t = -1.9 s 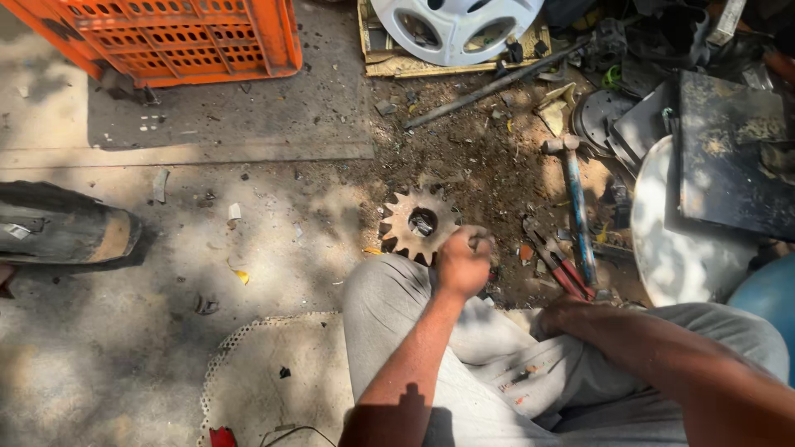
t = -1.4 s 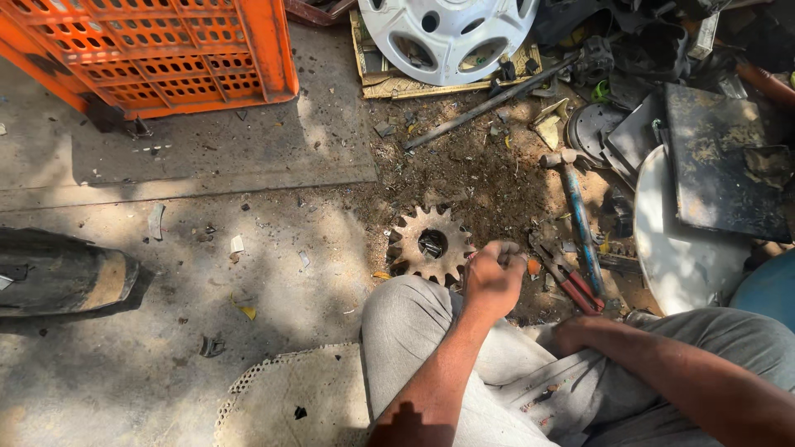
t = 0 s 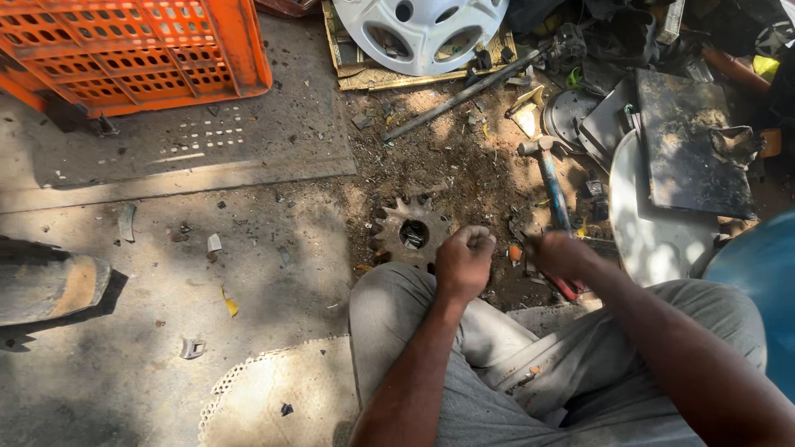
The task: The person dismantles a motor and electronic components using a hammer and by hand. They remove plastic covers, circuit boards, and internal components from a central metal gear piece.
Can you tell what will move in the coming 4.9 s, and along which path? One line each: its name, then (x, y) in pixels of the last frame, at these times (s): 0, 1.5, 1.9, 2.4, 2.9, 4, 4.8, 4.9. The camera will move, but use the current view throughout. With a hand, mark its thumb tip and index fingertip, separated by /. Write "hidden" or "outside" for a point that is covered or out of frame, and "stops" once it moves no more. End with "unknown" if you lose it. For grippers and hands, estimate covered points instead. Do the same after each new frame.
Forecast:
broken white round plastic lid: (656, 226) (656, 226) (662, 217) (591, 48) (473, 190) (712, 102) outside outside
left hand: (490, 235)/(488, 236) (459, 248)/(460, 240) (477, 239)/(471, 238) (491, 229)/(467, 241) (450, 233)/(421, 222) (524, 251)/(509, 229) (530, 258)/(522, 239) (529, 261)/(518, 241)
right hand: (526, 254)/(525, 252) (438, 324)/(424, 309) (589, 180)/(622, 175) (620, 166)/(619, 174) (519, 288)/(522, 258) (675, 230)/(680, 218) outside outside

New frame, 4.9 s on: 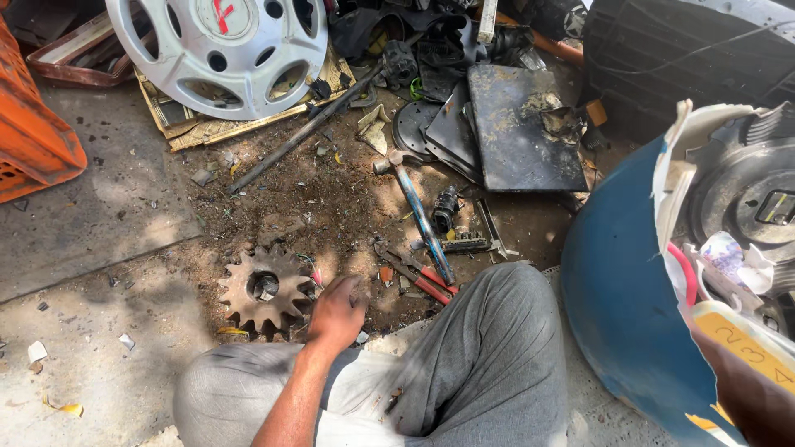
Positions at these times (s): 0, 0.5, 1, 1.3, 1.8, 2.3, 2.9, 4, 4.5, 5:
broken white round plastic lid: (635, 174) (713, 210) (715, 235) (709, 204) (706, 209) hidden hidden hidden hidden hidden
dirty black laptop lid: (527, 129) (527, 129) (527, 129) (527, 129) (523, 124) (490, 96) (338, 223) (328, 211) (311, 206) (307, 224)
yellowish foil sheet: hidden hidden hidden hidden hidden hidden (336, 223) (340, 189) (346, 214) (348, 226)
left hand: (363, 295)/(354, 277) (364, 295)/(355, 275) (367, 296)/(355, 276) (365, 297)/(355, 279) (368, 294)/(360, 276) (355, 285)/(347, 272) (310, 269)/(302, 308) (332, 270)/(337, 277) (293, 261)/(306, 261) (278, 259)/(291, 290)
right hand: (664, 328)/(671, 314) (689, 299)/(721, 288) (640, 299)/(639, 284) (670, 304)/(670, 296) (505, 188)/(517, 162) (549, 129)/(548, 117) (436, 195)/(431, 200) (328, 235)/(339, 253) (350, 259)/(361, 268) (344, 243)/(350, 262)

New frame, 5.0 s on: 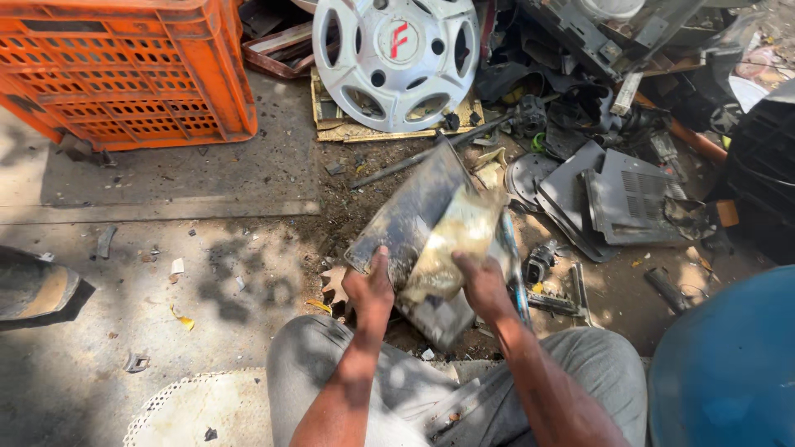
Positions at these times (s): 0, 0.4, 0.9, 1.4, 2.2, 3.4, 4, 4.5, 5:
dirty black laptop lid: (416, 230) (399, 237) (374, 235) (333, 179) (448, 242) (469, 231) (447, 244) (321, 235) hidden
yellowish foil sheet: (457, 242) (462, 285) (508, 303) (414, 168) stops
left hand: (385, 253)/(385, 283) (352, 245)/(349, 257) (300, 232)/(304, 246) (243, 224)/(261, 229) (243, 240)/(260, 243) (404, 241)/(397, 264) (355, 227)/(362, 233) (241, 264)/(240, 255) (182, 199)/(182, 195)
right hand: (453, 256)/(448, 275) (479, 305)/(479, 318) (541, 353)/(543, 372) (538, 238)/(558, 224) (507, 261)/(520, 259) (519, 246)/(542, 252) (536, 247)/(529, 249) (602, 235)/(587, 234) (477, 238)/(489, 230)

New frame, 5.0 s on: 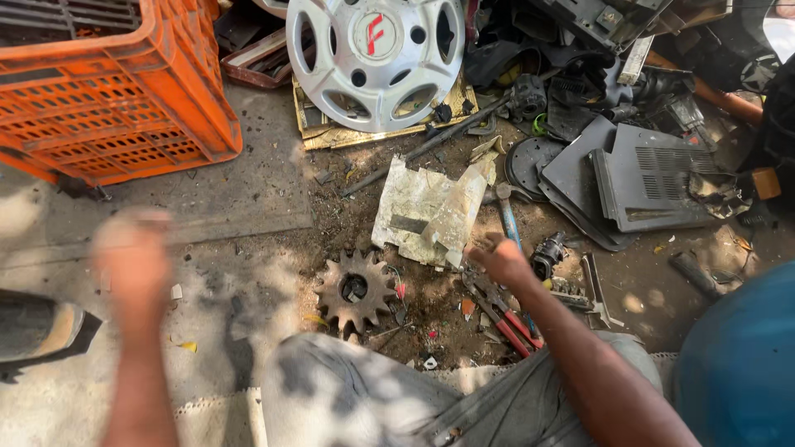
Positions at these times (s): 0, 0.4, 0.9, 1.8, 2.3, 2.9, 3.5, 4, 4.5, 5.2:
yellowish foil sheet: (429, 214) (446, 203) (463, 222) (421, 292) hidden hidden hidden hidden hidden hidden
gray vented plastic cover: (656, 178) (656, 178) (656, 178) (656, 178) (656, 178) (658, 173) (511, 235) (519, 208) stops
flat dark plastic panels: (575, 178) (575, 178) (575, 178) (575, 178) (575, 178) (593, 149) (437, 267) (446, 274) (466, 229) hidden
left hand: (153, 245)/(155, 240) (412, 221)/(403, 201) (476, 285)/(474, 269) (394, 288)/(403, 299) (91, 388)/(101, 384) (177, 342)/(160, 337) (403, 287)/(401, 291) (412, 281)/(419, 294) (412, 275)/(418, 279) (420, 278)/(417, 278)
right hand: (473, 250)/(488, 239) (491, 222)/(499, 224) (472, 251)/(471, 248) (447, 296)/(448, 282) (538, 211)/(548, 197) (574, 195)/(588, 176) (475, 298)/(463, 258) (506, 281)/(528, 246) (537, 246)/(533, 244) (656, 310)/(651, 293)

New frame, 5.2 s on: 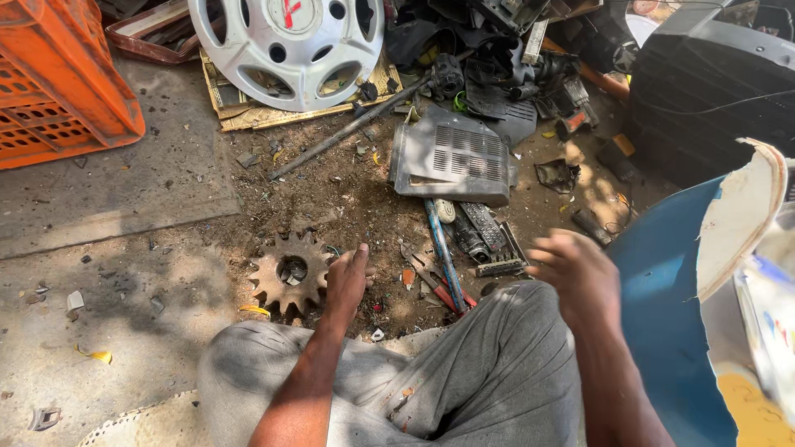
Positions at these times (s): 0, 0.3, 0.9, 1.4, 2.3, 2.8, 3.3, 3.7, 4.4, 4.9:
gray vented plastic cover: (453, 159) (453, 159) (445, 136) (391, 240) hidden hidden hidden hidden hidden hidden
round black and cream extension socket: (458, 137) (458, 137) (458, 137) (458, 137) (458, 137) (463, 137) (359, 159) (275, 222) (278, 252) (281, 250)
blue-handled claw hammer: (442, 251) (442, 251) (442, 251) (442, 251) (442, 251) (442, 251) (442, 251) (429, 243) (413, 198) (300, 280)
small black cylindrical part: (470, 242) (465, 240) (420, 253) (420, 253) (420, 253) (420, 253) (420, 253) (420, 253) hidden hidden
left hand: (363, 245)/(360, 248) (359, 249)/(360, 253) (362, 236)/(363, 245) (358, 240)/(360, 235) (63, 312)/(74, 300) (334, 238)/(337, 232) (328, 235)/(335, 230) (279, 242)/(261, 225) (283, 270)/(268, 253) (277, 279)/(275, 256)
right hand: (567, 244)/(562, 233) (446, 241)/(455, 232) (451, 182)/(454, 166) (465, 210)/(463, 213) (450, 194)/(456, 191) (478, 150)/(484, 160) (385, 171)/(388, 172) (436, 245)/(445, 237) (436, 238)/(435, 237) (392, 317)/(385, 299)

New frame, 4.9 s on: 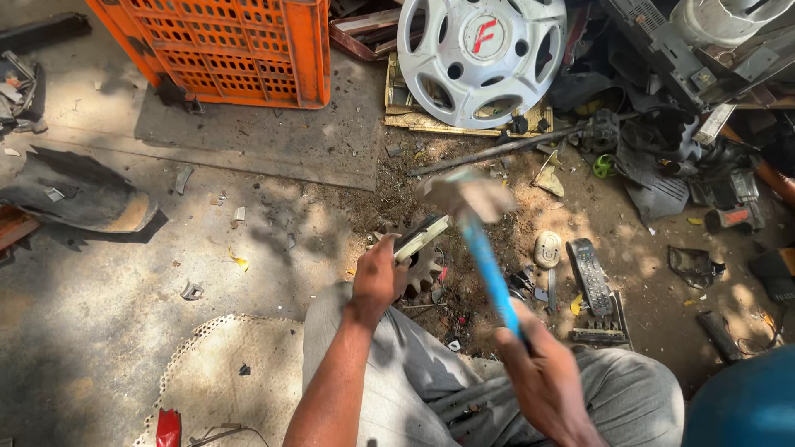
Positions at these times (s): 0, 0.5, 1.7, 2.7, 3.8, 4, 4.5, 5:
round black and cream extension socket: (420, 237) (410, 248) (422, 239) (410, 241) (418, 225) (443, 241) (449, 261) (457, 274)
blue-handled claw hammer: (488, 267) (455, 306) (504, 287) (472, 269) (494, 289) (484, 341) stops
left hand: (397, 261)/(402, 241) (396, 258)/(388, 241) (400, 260)/(397, 232) (393, 263)/(381, 239) (380, 238)/(373, 222) (402, 242)/(398, 235) (425, 248)/(424, 233) (438, 275)/(440, 248)
right hand: (507, 336)/(501, 318) (485, 350)/(486, 337) (504, 333)/(513, 306) (490, 330)/(492, 301) (483, 300)/(491, 295) (437, 301)/(471, 256) (446, 305)/(449, 265) (459, 307)/(452, 269)

